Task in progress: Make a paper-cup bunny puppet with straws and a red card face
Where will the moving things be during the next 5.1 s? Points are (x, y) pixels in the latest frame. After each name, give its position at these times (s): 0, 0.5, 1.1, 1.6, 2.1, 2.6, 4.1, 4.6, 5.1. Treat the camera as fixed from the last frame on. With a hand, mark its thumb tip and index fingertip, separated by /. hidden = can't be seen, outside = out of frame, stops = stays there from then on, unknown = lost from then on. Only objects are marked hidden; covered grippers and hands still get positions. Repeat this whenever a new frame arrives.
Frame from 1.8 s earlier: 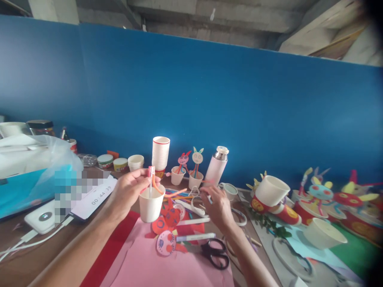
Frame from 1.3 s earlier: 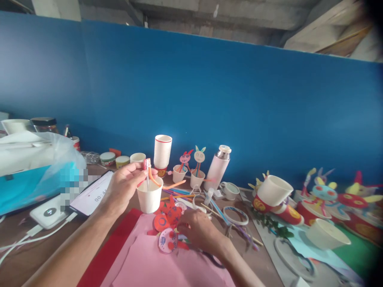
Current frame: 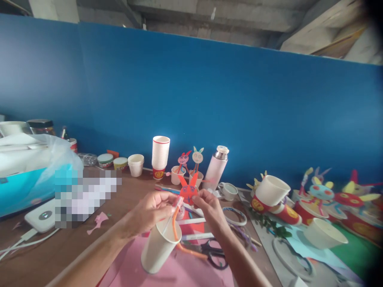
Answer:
white paper cup with straws: (160, 246) (163, 250) (171, 252) (169, 259) (173, 260) (171, 258) (174, 258) (173, 257) (171, 249)
red card bunny face: (189, 192) (183, 194) (192, 190) (187, 195) (186, 197) (185, 197) (187, 199) (186, 200) (183, 197)
left hand: (180, 208)/(185, 205) (181, 209)/(184, 207) (184, 210)/(190, 205) (187, 214)/(191, 212) (189, 212)/(192, 209) (187, 208)/(188, 210) (189, 212)/(190, 213) (187, 211)/(188, 217) (184, 206)/(183, 212)
right hand: (194, 197)/(197, 204) (189, 199)/(190, 203) (191, 199)/(190, 198) (190, 203)/(189, 202) (190, 204)/(189, 204) (189, 206)/(190, 207) (187, 205)/(184, 207) (186, 204)/(183, 206) (184, 201)/(178, 203)

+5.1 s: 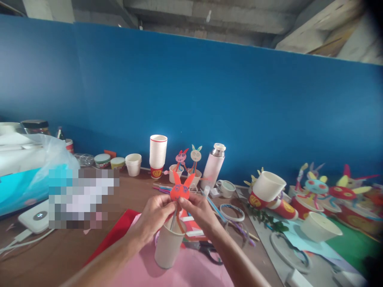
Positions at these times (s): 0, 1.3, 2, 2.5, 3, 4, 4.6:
white paper cup with straws: (169, 244) (187, 240) (192, 233) (186, 246) (186, 247) (190, 237) (191, 235)
red card bunny face: (180, 192) (189, 189) (195, 184) (183, 192) (182, 193) (190, 188) (193, 186)
left hand: (182, 202)/(181, 208) (174, 197)/(177, 196) (170, 192)/(171, 193) (178, 214)/(172, 226) (182, 216)/(179, 225) (178, 210)/(178, 219) (178, 223)/(180, 226)
right hand: (182, 197)/(176, 200) (189, 195)/(184, 197) (194, 190)/(189, 191) (183, 199)/(176, 197) (182, 200)/(175, 197) (189, 195)/(184, 194) (192, 192)/(186, 191)

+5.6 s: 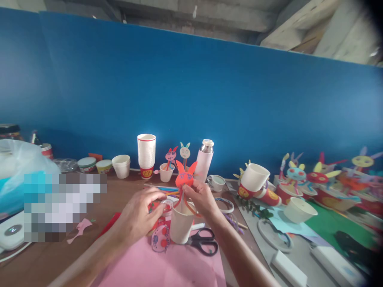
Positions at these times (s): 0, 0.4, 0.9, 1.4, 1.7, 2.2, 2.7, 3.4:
white paper cup with straws: (181, 223) (176, 227) (170, 240) (166, 247) (162, 245) (155, 224) (153, 223) (151, 221)
red card bunny face: (184, 180) (177, 187) (169, 192) (170, 191) (169, 190) (156, 180) (154, 178) (153, 176)
left hand: (166, 204)/(171, 200) (171, 201)/(174, 197) (173, 204)/(171, 210) (169, 202)/(168, 210) (170, 199)/(170, 205) (158, 189)/(159, 192) (155, 187)/(156, 194) (154, 186)/(154, 194)
right hand: (184, 186)/(178, 186) (176, 192)/(170, 190) (170, 199)/(163, 193) (168, 198)/(163, 197) (168, 196)/(163, 193) (175, 205)/(173, 211) (173, 211)/(170, 215) (171, 209)/(168, 213)

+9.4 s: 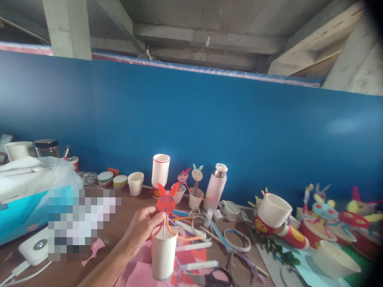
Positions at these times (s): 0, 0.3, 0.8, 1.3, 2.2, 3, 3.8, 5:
white paper cup with straws: (163, 254) (160, 258) (167, 265) (169, 270) (175, 268) (169, 269) (172, 262) (171, 267)
red card bunny face: (166, 203) (165, 204) (173, 211) (176, 213) (178, 214) (174, 214) stops
left hand: (168, 211)/(166, 220) (168, 212)/(166, 222) (175, 221)/(175, 225) (178, 224)/(181, 224) (179, 229)/(183, 227) (175, 225)/(178, 221) (175, 223)/(176, 222) (174, 224)/(174, 225)

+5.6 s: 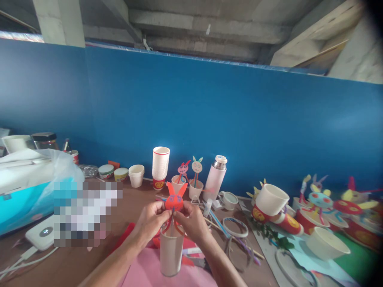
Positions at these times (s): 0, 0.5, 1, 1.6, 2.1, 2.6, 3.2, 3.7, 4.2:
right hand: (175, 213)/(171, 210) (177, 209)/(171, 210) (181, 204)/(179, 212) (176, 214)/(179, 217) (180, 214)/(180, 218) (179, 210)/(178, 215) (186, 201)/(183, 203) (190, 205)/(184, 201) (188, 204)/(182, 204)

